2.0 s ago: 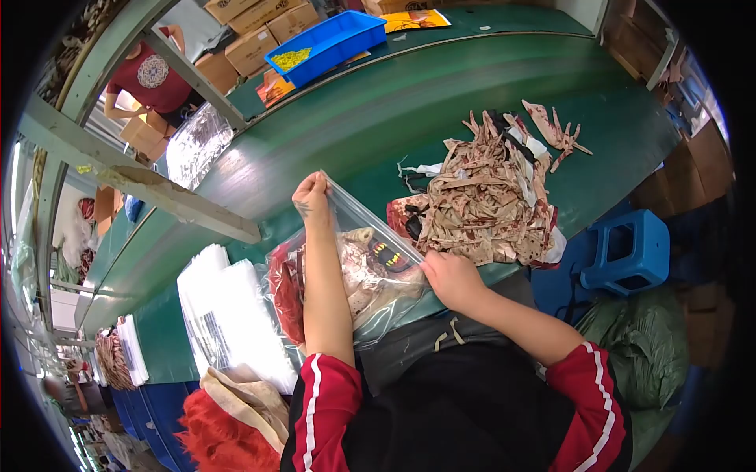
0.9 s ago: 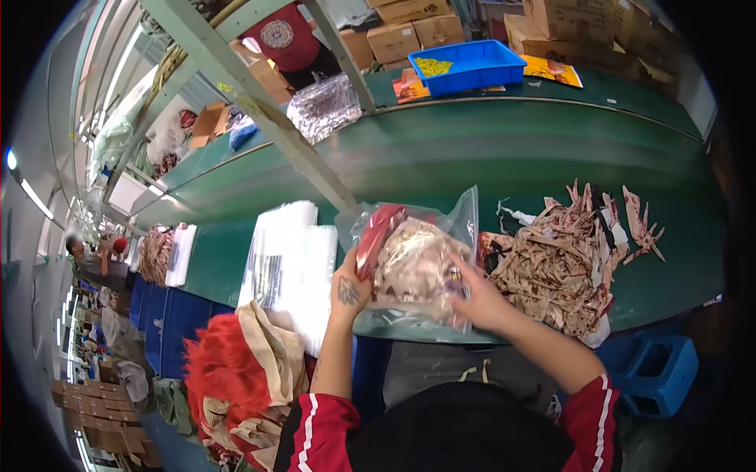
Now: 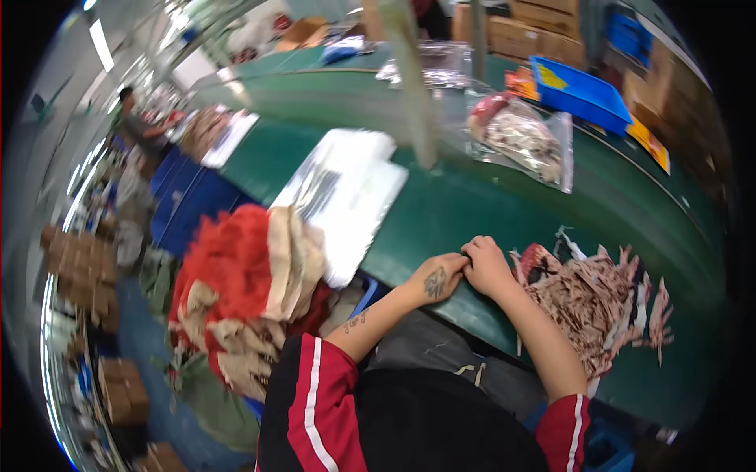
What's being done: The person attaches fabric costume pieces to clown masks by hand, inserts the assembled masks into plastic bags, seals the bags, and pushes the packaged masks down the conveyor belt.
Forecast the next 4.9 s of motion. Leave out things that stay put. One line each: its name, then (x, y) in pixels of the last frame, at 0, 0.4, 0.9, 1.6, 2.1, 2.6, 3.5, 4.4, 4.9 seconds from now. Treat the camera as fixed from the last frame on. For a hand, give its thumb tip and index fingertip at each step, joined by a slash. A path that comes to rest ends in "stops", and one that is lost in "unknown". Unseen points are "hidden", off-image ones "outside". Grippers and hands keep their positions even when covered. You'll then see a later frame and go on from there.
red-haired clown mask: (266, 260) (266, 260) (267, 255) (281, 255) (303, 261) (280, 255) (309, 230) (359, 208) (390, 183)
left hand: (460, 270)/(466, 261) (345, 268)/(342, 255) (296, 266)/(284, 248) (223, 222)/(227, 219) (296, 223)/(297, 225) (340, 320)/(343, 311) (314, 292)/(288, 275) (319, 275)/(307, 261) (325, 270)/(312, 259)
right hand: (466, 264)/(464, 251) (464, 260)/(460, 248) (468, 259)/(463, 251) (459, 264)/(453, 252) (331, 308)/(331, 259) (277, 250)/(289, 259) (289, 173)/(296, 198) (360, 126)/(361, 138) (411, 95)/(401, 100)

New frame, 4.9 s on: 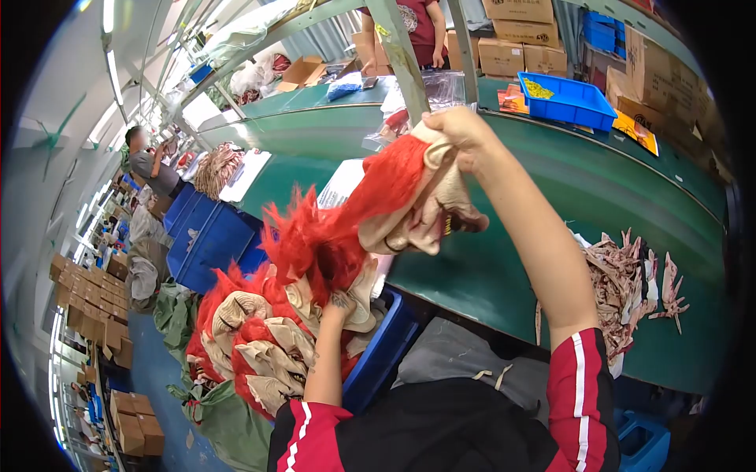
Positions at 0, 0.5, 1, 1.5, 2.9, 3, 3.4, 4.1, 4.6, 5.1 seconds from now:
red-haired clown mask: (408, 195) (455, 156) (523, 172) (445, 261) (430, 278) (433, 275) (454, 252) (456, 253) (464, 252) (452, 247)
left hand: (349, 290)/(336, 281) (350, 298)/(338, 292) (398, 271)/(396, 255) (437, 269)/(444, 238) (454, 272)/(447, 253) (454, 269)/(448, 250) (449, 231)/(443, 216) (434, 222)/(429, 209) (439, 221)/(435, 209) (447, 225)/(441, 211)
right hand: (419, 116)/(412, 121) (479, 62)/(472, 68) (472, 143)/(469, 156) (417, 308)/(424, 303) (427, 316)/(425, 294) (431, 314)/(430, 292) (464, 280)/(468, 261) (463, 302)/(464, 280) (471, 328)/(467, 323) (462, 263)/(458, 238)

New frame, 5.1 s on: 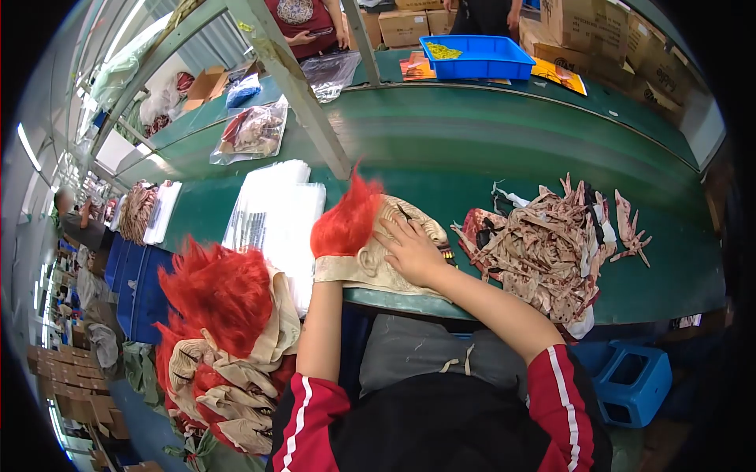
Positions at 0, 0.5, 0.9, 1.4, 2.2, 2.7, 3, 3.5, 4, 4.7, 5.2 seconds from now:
red-haired clown mask: (372, 242) (376, 241) (377, 241) (375, 243) (388, 246) (387, 246) (386, 246) stops
blood-stained costume claw glove: (628, 231) (628, 231) (628, 231) (628, 231) (628, 231) (627, 238) (631, 249) (628, 243) (614, 234) (582, 275) (537, 279)
left hand: (362, 219)/(353, 205) (368, 295)/(366, 270) (383, 241)/(373, 201) (377, 254)/(372, 221) (424, 270)/(424, 258) (425, 270)/(425, 261) (426, 269)/(426, 260) (424, 270)/(424, 260) (433, 275)/(436, 265) (527, 281)/(525, 278) (530, 261)/(534, 266)
right hand: (387, 257)/(375, 232) (388, 258)/(378, 232) (387, 260)/(381, 236) (383, 263)/(376, 239) (612, 244)/(617, 232) (631, 259)/(631, 252) (623, 261)/(631, 238) (617, 238)/(624, 239) (621, 220)/(618, 218) (602, 276)/(601, 267) (538, 280)/(534, 274)

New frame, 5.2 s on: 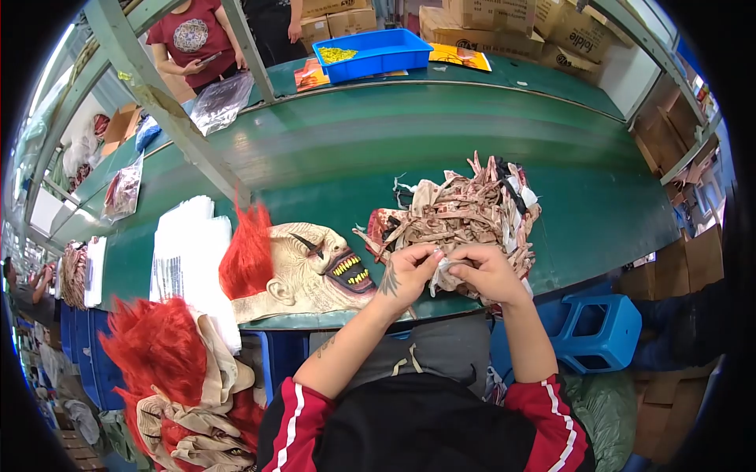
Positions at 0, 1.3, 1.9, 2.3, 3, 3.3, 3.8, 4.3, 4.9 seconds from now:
blood-stained costume claw glove: (449, 271) (461, 240) (502, 173) (478, 242) (317, 300) (309, 293) (363, 264) (363, 215) (365, 214)
left hand: (439, 254)/(446, 257) (424, 289)/(429, 224) (387, 252)/(377, 223) (441, 295)/(427, 208) (296, 300)/(264, 281) (294, 264)/(274, 248) (372, 287)/(343, 245) (359, 284)/(345, 246) (355, 280)/(340, 246)
right hand: (451, 272)/(446, 266) (486, 178)/(486, 166) (566, 146)/(569, 138) (519, 179)/(523, 167) (365, 275)/(351, 265) (334, 320)/(330, 313) (351, 264)/(345, 254) (353, 196)/(348, 194) (384, 210)/(387, 201)

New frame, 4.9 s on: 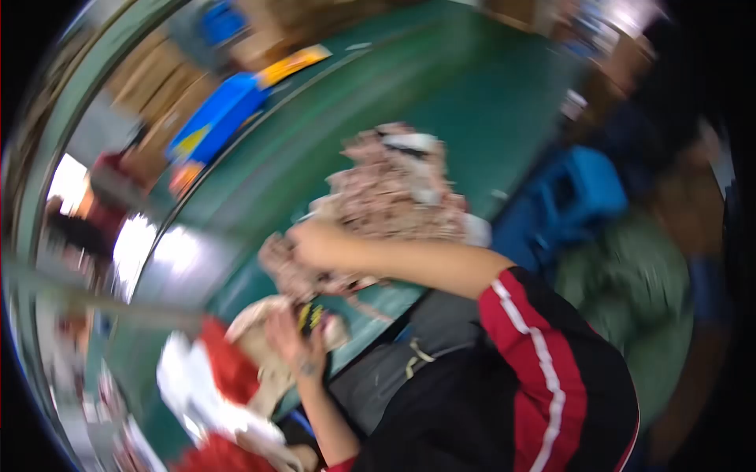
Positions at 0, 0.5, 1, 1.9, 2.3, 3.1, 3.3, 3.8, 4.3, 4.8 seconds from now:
blood-stained costume claw glove: (287, 267) (303, 276) (303, 276) (303, 276) (303, 276) (303, 276) (303, 276) hidden hidden hidden
left hand: (320, 325)/(286, 307) (384, 306)/(375, 290) (445, 311)/(447, 302) (515, 301)/(521, 296) (521, 313)/(528, 309) (517, 325)/(523, 320) (516, 330)/(522, 323) (511, 331)/(517, 323) (518, 319)/(525, 309) (519, 320)/(525, 310)
right hand: (297, 254)/(296, 243) (445, 336)/(443, 331) (496, 322)/(493, 318) (601, 413)/(611, 418) (599, 408)/(603, 416) (595, 415)/(606, 420) (588, 383)/(597, 376) (590, 306)/(601, 297) (597, 279)/(598, 280) (591, 287)/(593, 293)

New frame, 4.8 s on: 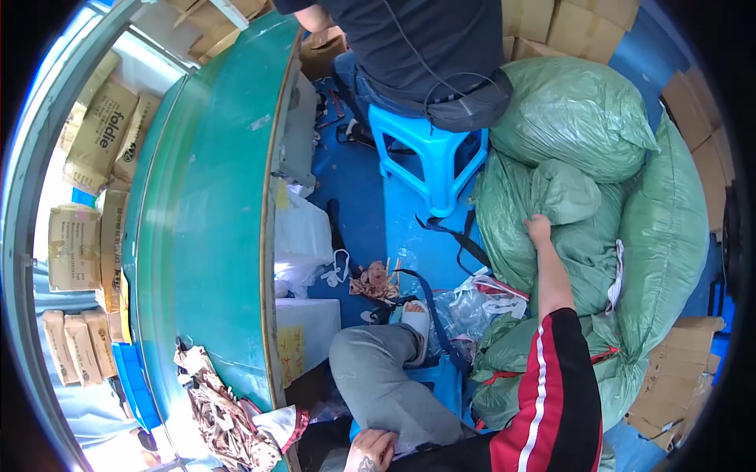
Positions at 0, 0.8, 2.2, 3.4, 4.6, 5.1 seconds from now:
slack green woven sack: (514, 218) (513, 213) (515, 218) (514, 213) (536, 262) (536, 262)
left hand: (390, 447)/(391, 435) (377, 438)/(379, 428) (395, 408)/(394, 402) (398, 400)/(396, 398) outside outside
right hand: (524, 220)/(532, 222) (520, 217)/(515, 215) (534, 209)/(537, 206) (525, 221)/(526, 216) (463, 390)/(462, 384) (550, 404)/(554, 398)

